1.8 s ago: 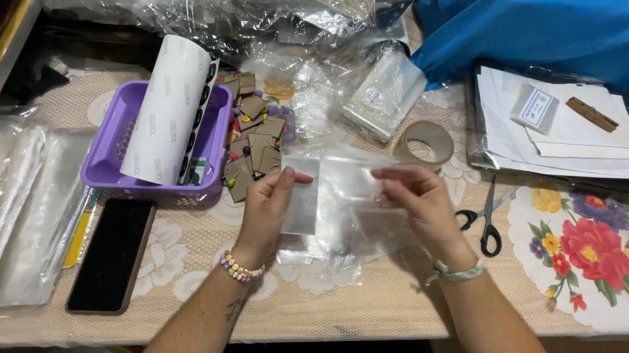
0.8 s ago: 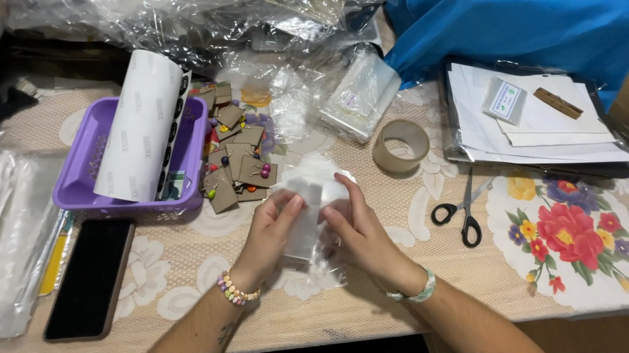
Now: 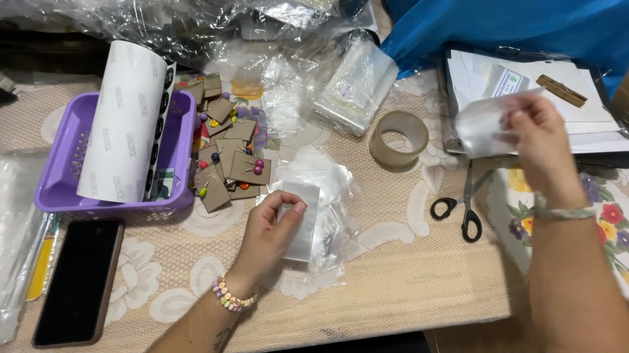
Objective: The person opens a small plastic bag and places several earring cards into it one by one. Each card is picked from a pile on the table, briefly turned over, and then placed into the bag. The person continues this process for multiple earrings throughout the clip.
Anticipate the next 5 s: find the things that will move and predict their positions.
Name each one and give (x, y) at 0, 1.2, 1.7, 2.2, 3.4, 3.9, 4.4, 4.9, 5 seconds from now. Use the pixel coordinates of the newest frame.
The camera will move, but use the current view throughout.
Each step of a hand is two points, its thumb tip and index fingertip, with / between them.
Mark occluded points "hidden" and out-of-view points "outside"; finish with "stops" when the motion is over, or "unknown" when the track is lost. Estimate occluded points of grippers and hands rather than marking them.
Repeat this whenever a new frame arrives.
small stack of clear plastic bags: (300, 222) (315, 216) (548, 98) (542, 116) (542, 116) (542, 116) hidden hidden hidden
loose clear plastic bag: hidden (330, 248) (301, 240) (322, 230) stops
large wrapped pack of plastic bags: (355, 86) (355, 86) (355, 86) (355, 86) (381, 57) (622, 49) (546, 97) (537, 96) (537, 96)
roll of brown tape: (399, 139) (399, 139) (399, 139) (399, 139) (399, 139) (399, 139) (399, 139) (394, 134) (401, 125)
left hand: (303, 206)/(307, 207) (316, 217)/(326, 205) (306, 213)/(307, 212) (301, 215)/(308, 201) (301, 213)/(306, 193) (302, 215)/(305, 197) (301, 212)/(305, 195) (301, 211)/(310, 206) (303, 213)/(311, 207)
right hand: (514, 115)/(505, 107) (321, 199)/(326, 212) (563, 79)/(582, 74) (398, 83)/(406, 62) (406, 59)/(394, 47) outside (558, 90)/(589, 93) (382, 153)/(388, 141) (388, 142)/(394, 133)

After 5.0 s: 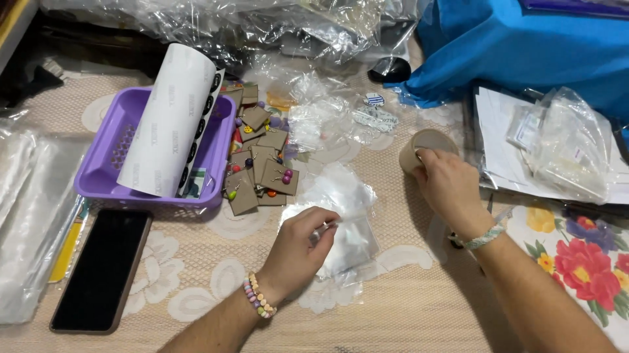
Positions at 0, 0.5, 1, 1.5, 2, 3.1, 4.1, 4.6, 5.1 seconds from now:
loose clear plastic bag: (349, 245) (349, 245) (349, 245) (347, 226) (506, 125) hidden hidden hidden hidden
rolled white sheet of black stickers: (170, 121) (170, 121) (170, 121) (170, 121) (170, 121) (170, 121) (203, 59) (385, 102) (375, 106)
left hand: (333, 228)/(341, 223) (334, 231)/(340, 230) (328, 222)/(335, 217) (315, 209)/(319, 187) (331, 222)/(332, 204) (339, 241)/(345, 222) (211, 141)/(139, 51) (379, 133)/(383, 77) (328, 203)/(332, 190)
right hand: (415, 168)/(421, 161) (319, 166)/(319, 138) (301, 154)/(296, 134) (348, 210)/(348, 189) (527, 115)/(524, 109) (338, 205)/(337, 175) (424, 159)/(434, 144) (372, 186)/(377, 174) (352, 204)/(360, 184)

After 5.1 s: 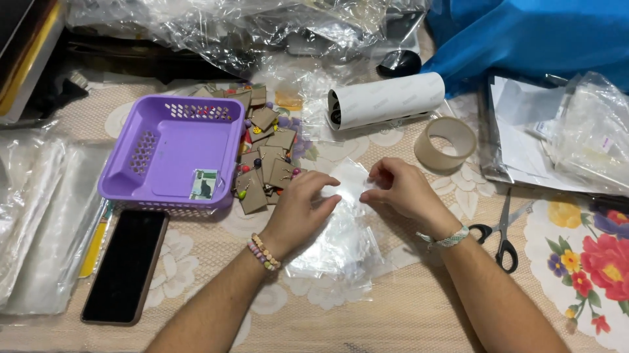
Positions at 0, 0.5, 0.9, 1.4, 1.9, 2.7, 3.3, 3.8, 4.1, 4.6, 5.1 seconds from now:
small clear plastic earring bag: (352, 183) (352, 183) (356, 182) (364, 181) (346, 209) (343, 216) (345, 231) (342, 228) (345, 227) (347, 232) (340, 224)
left hand: (338, 200)/(342, 187) (328, 198)/(330, 195) (329, 201)/(331, 196) (329, 191)/(327, 180) (351, 207)/(351, 203) (347, 206)/(347, 194) (354, 225)/(363, 221) (350, 224)/(356, 219) (350, 218)/(358, 216) (357, 222)/(362, 219) (348, 216)/(353, 210)
right hand: (364, 201)/(371, 180) (377, 194)/(385, 172) (380, 192)/(384, 170) (379, 172)/(385, 170) (356, 196)/(354, 191) (342, 207)/(346, 198) (283, 167)/(289, 160) (290, 171)/(289, 158) (275, 186)/(259, 170) (289, 186)/(285, 173) (294, 193)/(292, 169)

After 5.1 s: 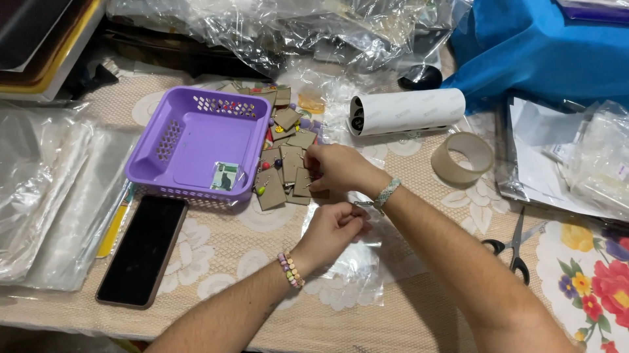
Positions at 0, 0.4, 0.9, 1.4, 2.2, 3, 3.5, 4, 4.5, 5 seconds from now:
small clear plastic earring bag: (362, 226) (361, 221) (365, 220) (365, 218) (368, 219) (371, 216) (369, 214) (370, 213) (367, 217) (374, 200)
brown card with magenta bead earrings: (311, 183) (347, 170) (394, 186) (389, 196) (387, 196) (376, 204) (372, 208) (374, 207) (368, 216) (376, 198)
left hand: (366, 220)/(372, 214) (363, 211)/(368, 213) (368, 209)/(367, 205) (365, 207)/(364, 204) (367, 210)/(369, 204) (369, 212)/(373, 200) (364, 214)/(372, 197) (363, 210)/(373, 203) (361, 207)/(369, 194) (367, 205)/(364, 192)
right hand: (312, 193)/(311, 170) (347, 168)/(346, 165) (408, 190)/(416, 180) (402, 197)/(413, 189) (400, 193)/(402, 183) (383, 205)/(384, 201) (385, 205)/(384, 212) (385, 209)/(382, 207) (376, 210)/(375, 205) (390, 193)/(394, 187)

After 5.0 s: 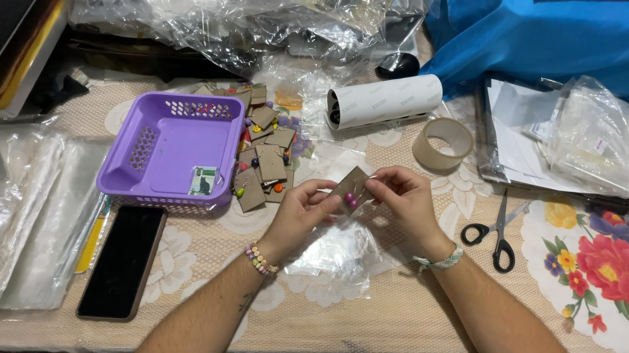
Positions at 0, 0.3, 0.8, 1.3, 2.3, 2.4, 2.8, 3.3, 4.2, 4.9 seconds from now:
small clear plastic earring bag: (351, 193) (352, 189) (351, 192) (349, 196) (341, 204) (340, 202) (341, 202) (335, 204) (143, 117) (210, 126)
brown card with magenta bead earrings: (352, 191) (352, 188) (351, 190) (349, 196) (341, 206) (340, 203) (341, 204) (335, 206) (146, 119) (212, 127)
left hand: (342, 199)/(341, 186) (337, 200)/(341, 200) (338, 200)/(341, 198) (346, 205)/(343, 182) (336, 192)/(336, 191) (334, 190)/(339, 192) (332, 188)/(337, 193) (328, 182)/(333, 181) (132, 100)/(131, 88) (192, 126)/(180, 107)
right hand: (367, 184)/(371, 179) (368, 179)/(372, 172) (374, 176)/(381, 167) (356, 190)/(354, 186) (353, 194)/(352, 192) (351, 196)/(349, 194) (353, 194)/(374, 185) (352, 197)/(349, 194) (368, 180)/(387, 149) (362, 183)/(377, 154)

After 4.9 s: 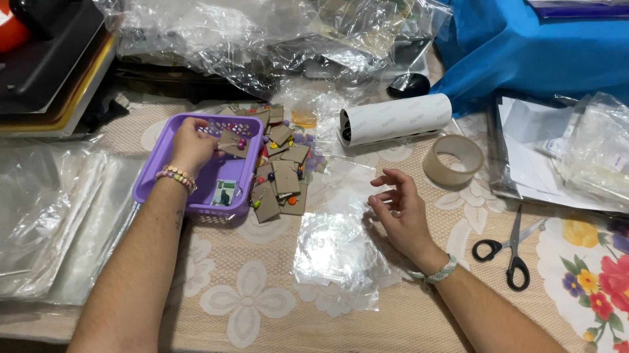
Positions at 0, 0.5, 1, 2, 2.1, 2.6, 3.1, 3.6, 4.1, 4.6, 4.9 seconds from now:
small clear plastic earring bag: (232, 143) (197, 133) (189, 142) (181, 140) stops
brown card with magenta bead earrings: (234, 144) (198, 134) (190, 143) (182, 140) stops
left hand: (216, 144)/(206, 126) (175, 130)/(169, 108) (178, 132)/(166, 108) (166, 130)/(159, 108) (165, 132)/(161, 110) (171, 125)/(154, 105) (332, 199)/(339, 193) (310, 202)/(318, 193) (350, 231)/(353, 201) (356, 244)/(354, 210) (335, 208)/(328, 172)
right hand: (372, 198)/(386, 170) (371, 198)/(383, 171) (370, 198)/(382, 172) (369, 200)/(377, 174) (369, 201)/(377, 175) (370, 200)/(378, 175) (386, 183)/(387, 179) (362, 215)/(373, 180) (361, 198)/(365, 177) (356, 179)/(362, 163) (352, 185)/(350, 180)

